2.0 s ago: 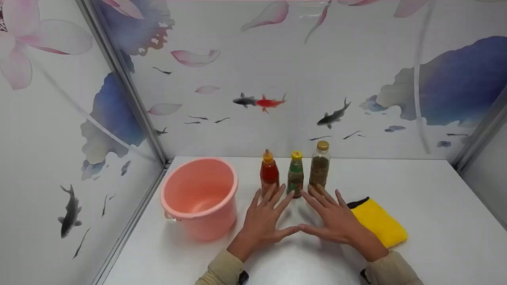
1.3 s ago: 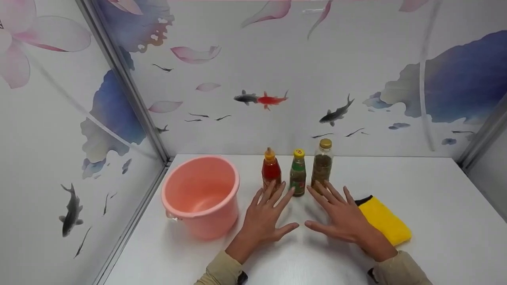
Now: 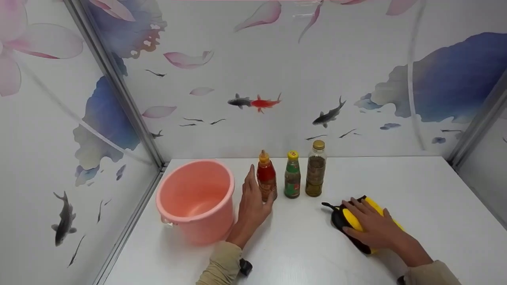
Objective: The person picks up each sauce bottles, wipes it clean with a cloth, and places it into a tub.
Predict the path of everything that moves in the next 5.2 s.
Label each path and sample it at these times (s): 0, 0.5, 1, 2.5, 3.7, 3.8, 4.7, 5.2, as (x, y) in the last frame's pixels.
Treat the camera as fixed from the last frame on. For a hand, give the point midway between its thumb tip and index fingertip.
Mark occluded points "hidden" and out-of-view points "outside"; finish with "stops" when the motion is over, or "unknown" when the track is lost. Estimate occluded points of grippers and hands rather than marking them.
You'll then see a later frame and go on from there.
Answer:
red sauce squeeze bottle with orange nozzle: (266, 177) (268, 177) (268, 178) (301, 198) (293, 186) (293, 185) (303, 197) (301, 190)
yellow and black cloth: (363, 225) (359, 223) (349, 216) (319, 191) (313, 197) (313, 197) (321, 190) (320, 191)
left hand: (268, 180) (271, 176) (273, 177) (305, 192) (295, 180) (295, 180) (308, 192) (303, 188)
right hand: (344, 214) (344, 215) (341, 204) (316, 181) (310, 186) (310, 186) (320, 180) (317, 181)

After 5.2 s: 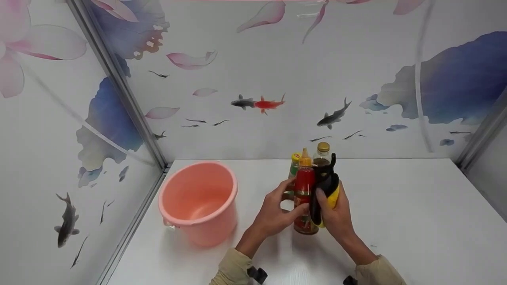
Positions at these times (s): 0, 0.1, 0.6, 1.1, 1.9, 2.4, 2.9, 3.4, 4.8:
red sauce squeeze bottle with orange nozzle: (305, 194) (304, 192) (299, 186) (301, 191) (307, 199) (305, 194) (297, 185) (301, 190) (301, 190)
left hand: (308, 191) (306, 190) (300, 183) (302, 187) (310, 195) (305, 187) (296, 181) (300, 185) (303, 187)

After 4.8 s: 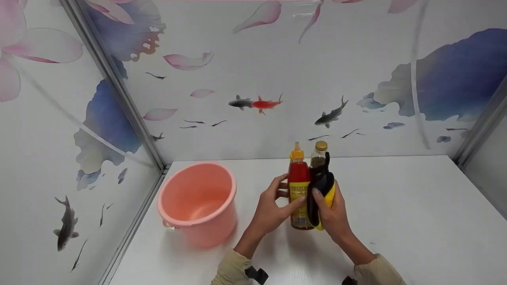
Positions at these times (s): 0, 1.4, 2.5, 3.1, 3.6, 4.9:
red sauce squeeze bottle with orange nozzle: (299, 189) (305, 197) (298, 186) (306, 196) (298, 185) (306, 198)
left hand: (301, 186) (307, 197) (298, 188) (309, 197) (299, 185) (310, 195)

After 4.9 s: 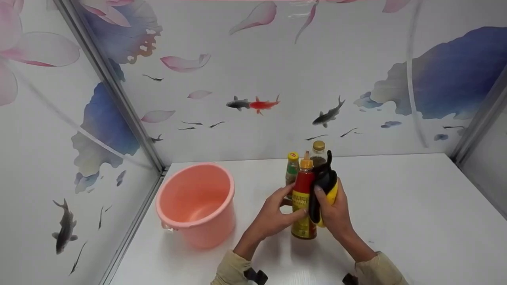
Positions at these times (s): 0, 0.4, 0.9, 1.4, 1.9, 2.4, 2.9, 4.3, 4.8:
red sauce squeeze bottle with orange nozzle: (304, 198) (296, 186) (293, 183) (300, 188) (305, 195) (300, 189) (295, 183) (303, 194) (291, 181)
left hand: (308, 195) (298, 185) (295, 183) (303, 190) (307, 196) (303, 190) (297, 184) (304, 194) (293, 182)

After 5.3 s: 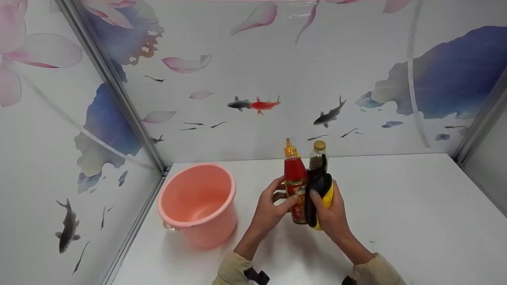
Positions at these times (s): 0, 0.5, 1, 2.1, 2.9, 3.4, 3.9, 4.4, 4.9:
red sauce squeeze bottle with orange nozzle: (296, 184) (303, 190) (306, 193) (298, 183) (306, 195) (302, 191) (294, 181) (297, 183) (304, 191)
left hand: (297, 185) (302, 191) (305, 191) (301, 188) (309, 197) (307, 194) (295, 182) (298, 187) (307, 194)

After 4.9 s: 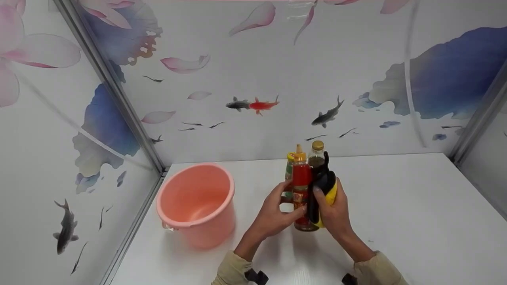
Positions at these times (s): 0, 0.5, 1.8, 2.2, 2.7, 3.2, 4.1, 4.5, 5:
red sauce squeeze bottle with orange nozzle: (303, 191) (305, 194) (299, 184) (300, 189) (305, 194) (304, 189) (299, 179) (299, 180) (304, 189)
left hand: (306, 194) (307, 195) (300, 185) (304, 193) (307, 196) (303, 192) (298, 183) (297, 183) (302, 189)

